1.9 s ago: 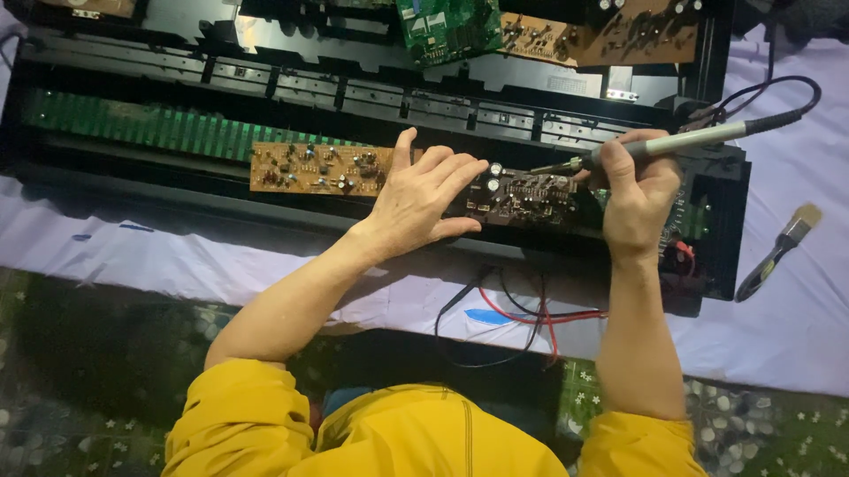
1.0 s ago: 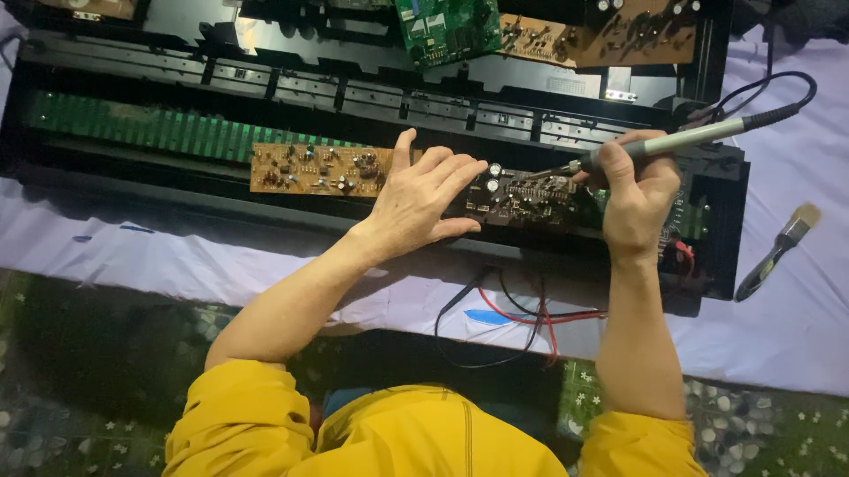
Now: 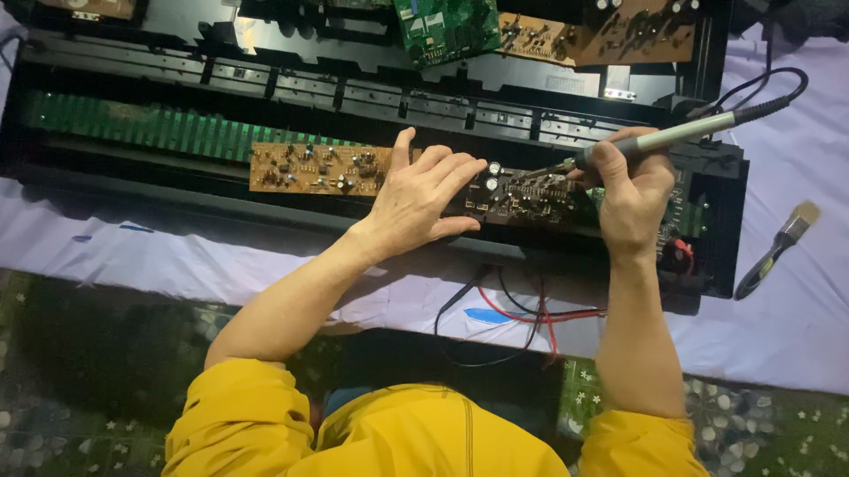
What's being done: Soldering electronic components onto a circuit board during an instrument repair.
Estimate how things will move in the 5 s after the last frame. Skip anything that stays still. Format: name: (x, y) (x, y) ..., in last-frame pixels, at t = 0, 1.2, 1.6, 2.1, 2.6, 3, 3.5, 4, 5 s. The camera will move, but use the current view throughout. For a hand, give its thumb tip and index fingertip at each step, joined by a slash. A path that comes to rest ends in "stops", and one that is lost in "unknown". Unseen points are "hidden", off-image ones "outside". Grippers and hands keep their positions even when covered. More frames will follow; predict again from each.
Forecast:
right hand: (599, 142)/(603, 145) (604, 140)/(615, 142) stops

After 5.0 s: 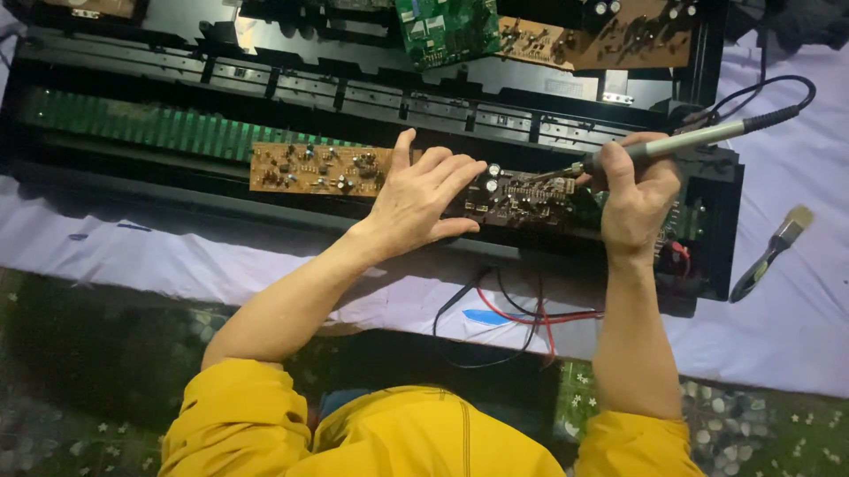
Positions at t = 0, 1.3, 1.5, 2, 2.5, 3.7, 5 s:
soldering iron: (667, 144) (666, 144) (665, 144) (665, 145) (685, 146) stops
right hand: (607, 140)/(611, 145) (603, 138)/(605, 145) (605, 138)/(607, 146) (608, 139)/(608, 146) (630, 139)/(632, 144) (624, 136)/(626, 145) (625, 139)/(633, 146)

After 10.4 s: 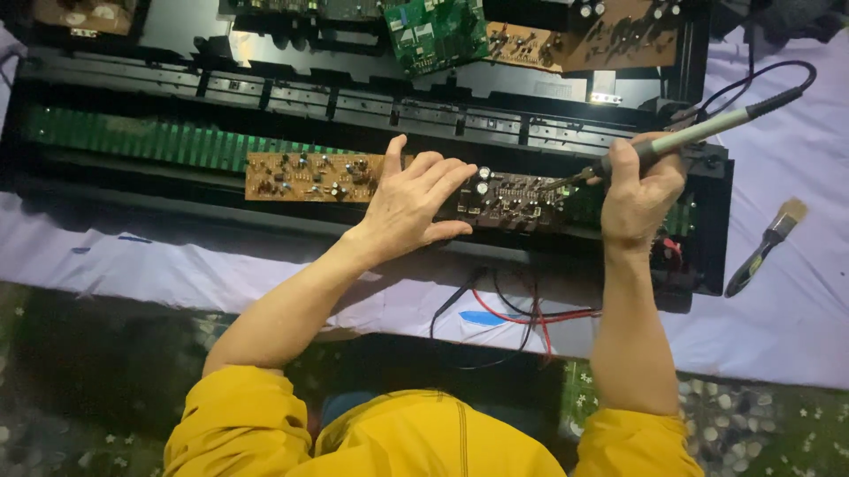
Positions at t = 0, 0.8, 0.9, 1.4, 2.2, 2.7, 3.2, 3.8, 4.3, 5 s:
soldering iron: (673, 140) (667, 138) (663, 137) (664, 140) (649, 146) (642, 144) (648, 150) stops
left hand: (471, 227)/(474, 167) (471, 227)/(475, 167) (470, 230)/(474, 167) (478, 228)/(485, 153) (487, 203)/(489, 172) (489, 192)/(486, 177) stops
right hand: (622, 136)/(621, 145) (613, 131)/(613, 147) (612, 133)/(607, 150) (615, 133)/(611, 145) (600, 142)/(602, 149) (590, 143)/(595, 150) (607, 144)/(599, 158) (608, 144)/(597, 158) (606, 146)/(599, 157) (600, 148)/(595, 159)

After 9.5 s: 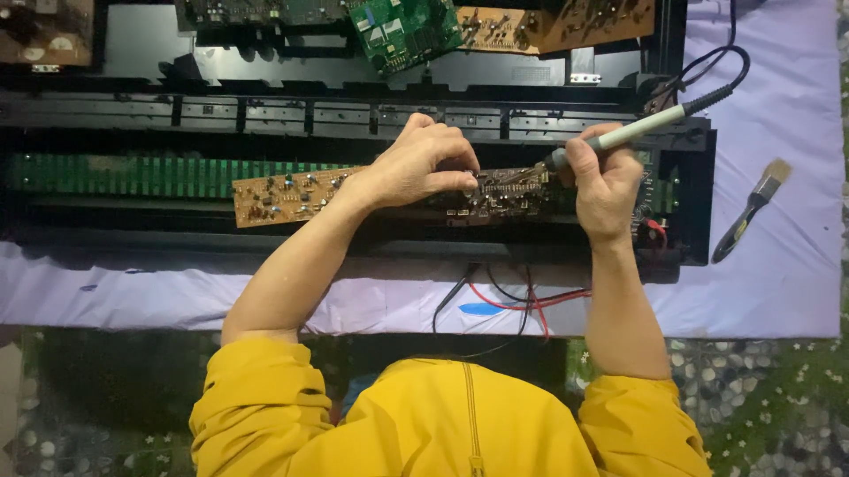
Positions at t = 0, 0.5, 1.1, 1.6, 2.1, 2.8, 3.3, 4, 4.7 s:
soldering iron: (617, 136) (623, 136) (636, 136) (638, 136) (639, 135) (638, 137) (643, 137) (638, 135) (634, 135)
right hand: (571, 137)/(571, 146) (578, 135)/(578, 144) (594, 133)/(595, 145) (596, 135)/(597, 145) (593, 134)/(594, 146) (596, 133)/(594, 147) (600, 133)/(598, 145) (594, 134)/(594, 145) (591, 135)/(589, 146)

